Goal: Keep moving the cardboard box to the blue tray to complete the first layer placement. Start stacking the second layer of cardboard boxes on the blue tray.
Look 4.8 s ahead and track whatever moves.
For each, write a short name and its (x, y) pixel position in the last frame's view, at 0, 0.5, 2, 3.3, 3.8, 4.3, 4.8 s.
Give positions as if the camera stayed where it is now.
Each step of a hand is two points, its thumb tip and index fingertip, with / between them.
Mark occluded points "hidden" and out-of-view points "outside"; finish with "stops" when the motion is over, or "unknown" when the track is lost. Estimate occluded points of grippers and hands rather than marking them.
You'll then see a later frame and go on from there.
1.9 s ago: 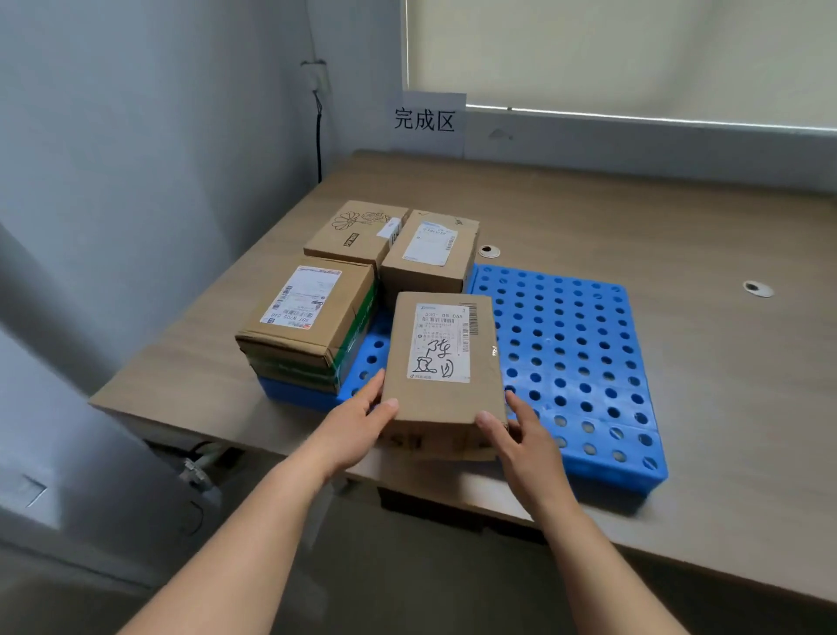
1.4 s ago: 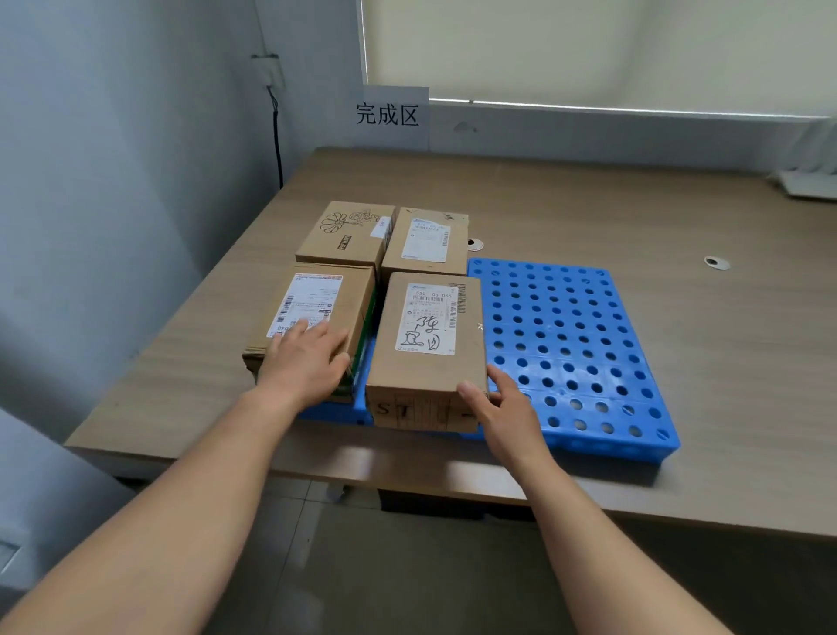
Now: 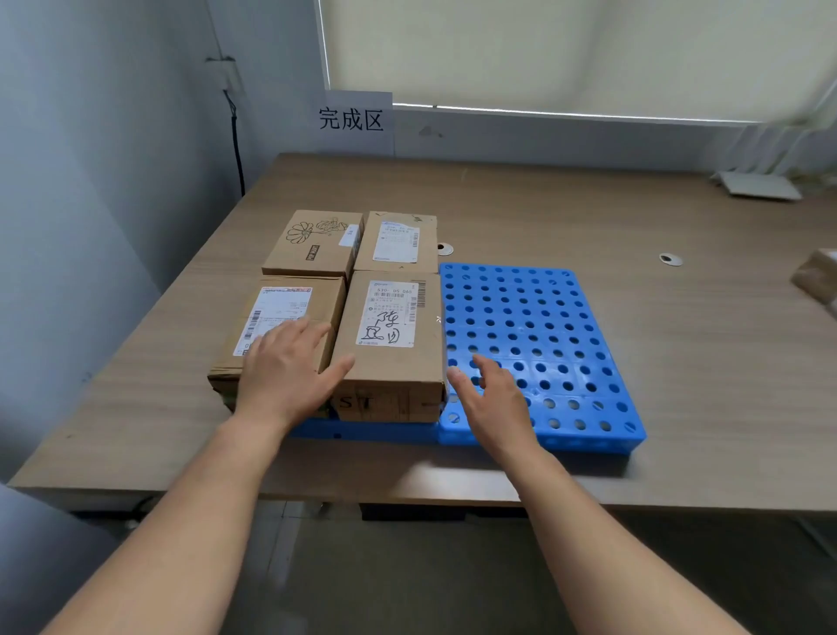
left hand: (350, 353)/(326, 318) (513, 399)/(488, 377) outside outside outside outside outside
right hand: (451, 367)/(474, 350) (564, 389)/(571, 361) outside outside outside outside outside

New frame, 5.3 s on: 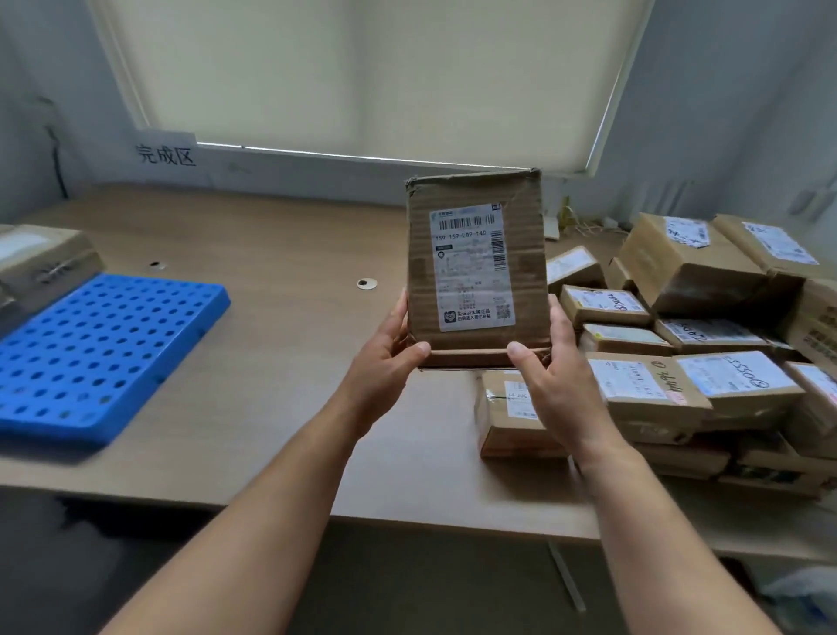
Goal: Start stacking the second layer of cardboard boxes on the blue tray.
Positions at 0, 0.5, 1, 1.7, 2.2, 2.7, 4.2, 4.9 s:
cardboard box with 705 sticker: (476, 268) (295, 281) (141, 291) (106, 318) (130, 317) (135, 289) (132, 280) (132, 280)
left hand: (423, 349)/(410, 289) (209, 371)/(192, 308) (36, 368)/(17, 325) outside (25, 309)/(33, 291) outside/(4, 247) outside/(23, 231) (94, 324)/(123, 293)
right hand: (510, 342)/(546, 289) (296, 355)/(328, 296) (135, 348)/(166, 293) (72, 337)/(113, 303) (81, 307)/(122, 292) (78, 277)/(122, 274) (40, 261)/(73, 248) (112, 335)/(158, 341)

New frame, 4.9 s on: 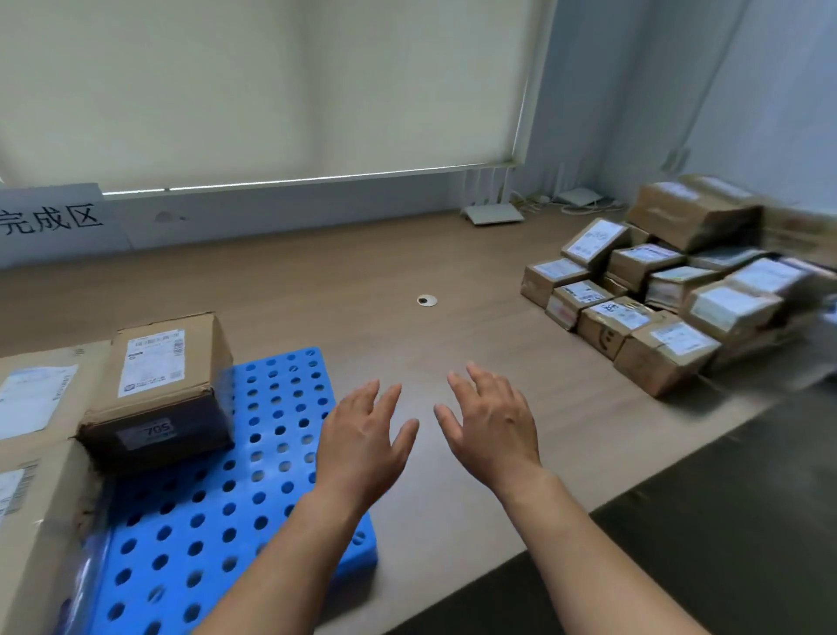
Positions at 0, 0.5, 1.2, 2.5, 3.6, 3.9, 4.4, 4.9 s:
creased cardboard box with slanted label marked 332: (687, 213) (687, 213) (687, 213) (708, 203) (710, 184) (695, 195) (655, 261) (601, 359)
left hand: (413, 411)/(395, 371) (646, 419)/(615, 368) (722, 325)/(697, 291) (713, 206)/(681, 204) (717, 215)/(694, 190) (703, 235)/(682, 204) (677, 317)/(647, 283) (647, 429)/(594, 405)
right hand: (444, 414)/(457, 405) (659, 409)/(664, 379) (744, 318)/(747, 310) (746, 206)/(742, 210) (734, 211)/(730, 191) (727, 225)/(720, 199) (706, 291)/(679, 256) (657, 392)/(620, 340)

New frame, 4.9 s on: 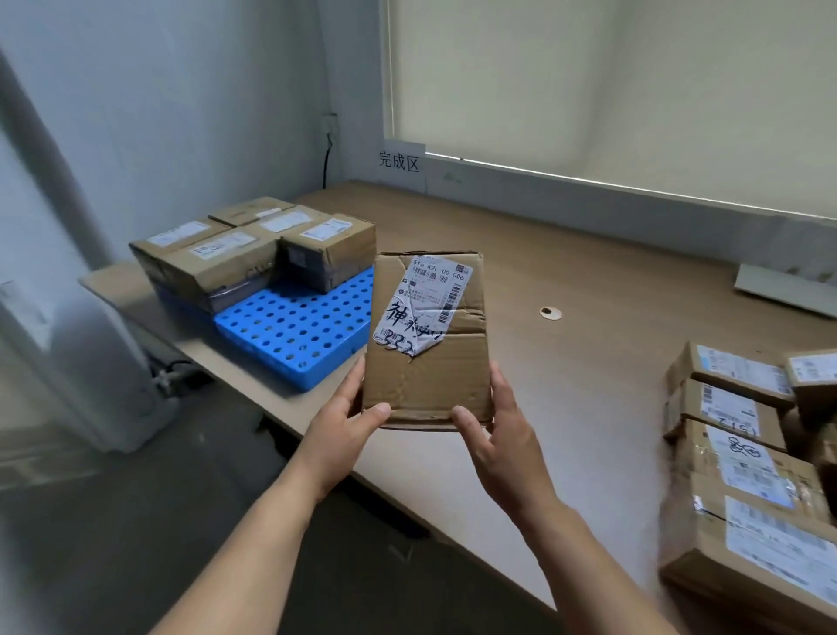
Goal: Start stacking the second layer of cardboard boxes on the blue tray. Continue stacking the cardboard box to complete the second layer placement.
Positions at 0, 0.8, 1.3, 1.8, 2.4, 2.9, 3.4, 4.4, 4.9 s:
creased cardboard box with slanted label marked 332: (428, 339) (294, 292) (274, 298) (261, 292) (254, 283) (259, 282) (267, 285) stops
left hand: (390, 402)/(369, 347) (258, 328)/(247, 295) (228, 318)/(231, 295) (204, 276)/(217, 263) (195, 268)/(209, 258) (198, 271)/(208, 261) (202, 256)/(222, 250) (341, 413)/(397, 363) (549, 583)/(584, 492)
right hand: (452, 408)/(486, 356) (302, 326)/(335, 297) (264, 322)/(301, 302) (241, 304)/(277, 296) (229, 289)/(267, 289) (230, 288)/(265, 287) (240, 283)/(275, 274) (400, 453)/(447, 428) (587, 624)/(665, 625)

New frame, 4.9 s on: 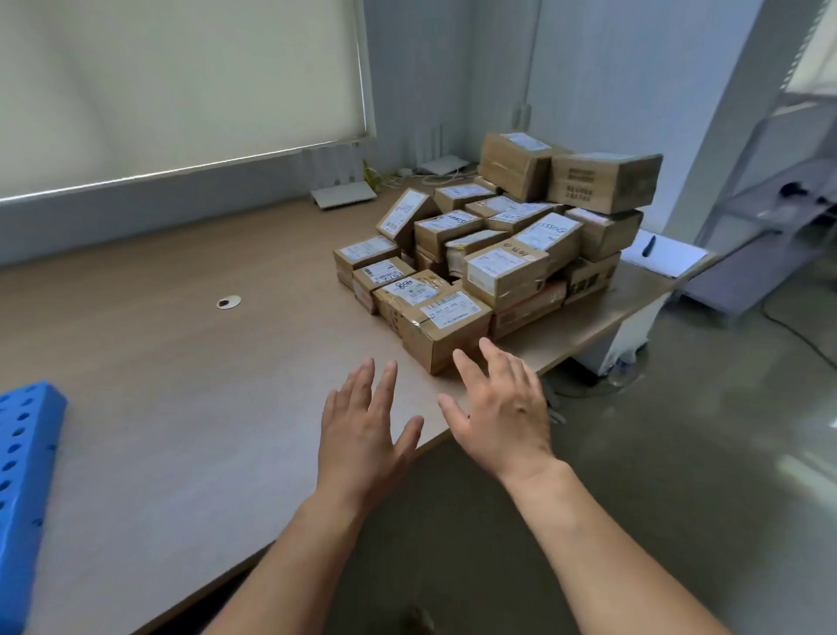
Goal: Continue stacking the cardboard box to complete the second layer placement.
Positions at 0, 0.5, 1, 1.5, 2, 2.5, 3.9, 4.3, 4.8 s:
cardboard box marked 3753: (604, 181) (604, 181) (604, 181) (604, 181) (614, 170) (597, 158) (308, 301) (183, 345) (42, 374)
left hand: (420, 403)/(389, 346) (540, 291)/(521, 252) (585, 200)/(570, 175) (616, 155)/(592, 160) (629, 165)/(615, 160) (623, 189)/(606, 160) (344, 367)/(290, 327) (202, 412)/(135, 380) (16, 440)/outside
right hand: (446, 399)/(463, 362) (563, 306)/(583, 281) (612, 212)/(628, 196) (657, 140)/(661, 153) (656, 161)/(653, 170) (650, 172)/(642, 155) (387, 326)/(367, 280) (265, 369)/(243, 323) (96, 389)/(98, 352)

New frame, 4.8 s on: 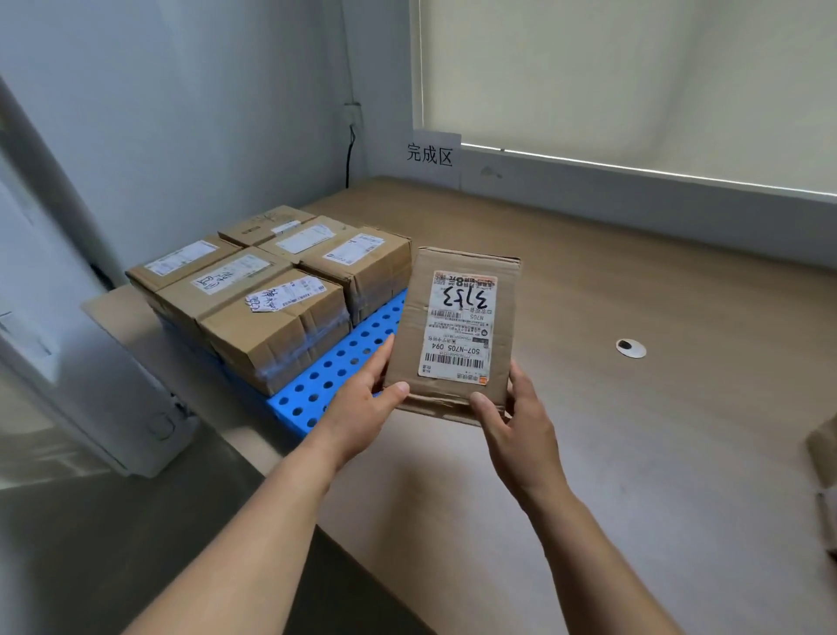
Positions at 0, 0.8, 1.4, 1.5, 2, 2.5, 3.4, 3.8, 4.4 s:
cardboard box marked 3753: (456, 334) (418, 314) (420, 303) (418, 298) (408, 296) (405, 293) (403, 293) (403, 293) hidden
left hand: (404, 384)/(391, 331) (366, 310)/(372, 287) (358, 268)/(365, 255) (356, 269)/(365, 257) (353, 271)/(363, 258) (353, 270)/(360, 262) (441, 425)/(462, 407) outside/(680, 535) outside
right hand: (468, 394)/(496, 355) (396, 328)/(425, 316) (398, 305)/(435, 305) (398, 300)/(430, 299) (391, 301)/(419, 295) (390, 292)/(426, 292) (491, 473)/(526, 452) outside outside

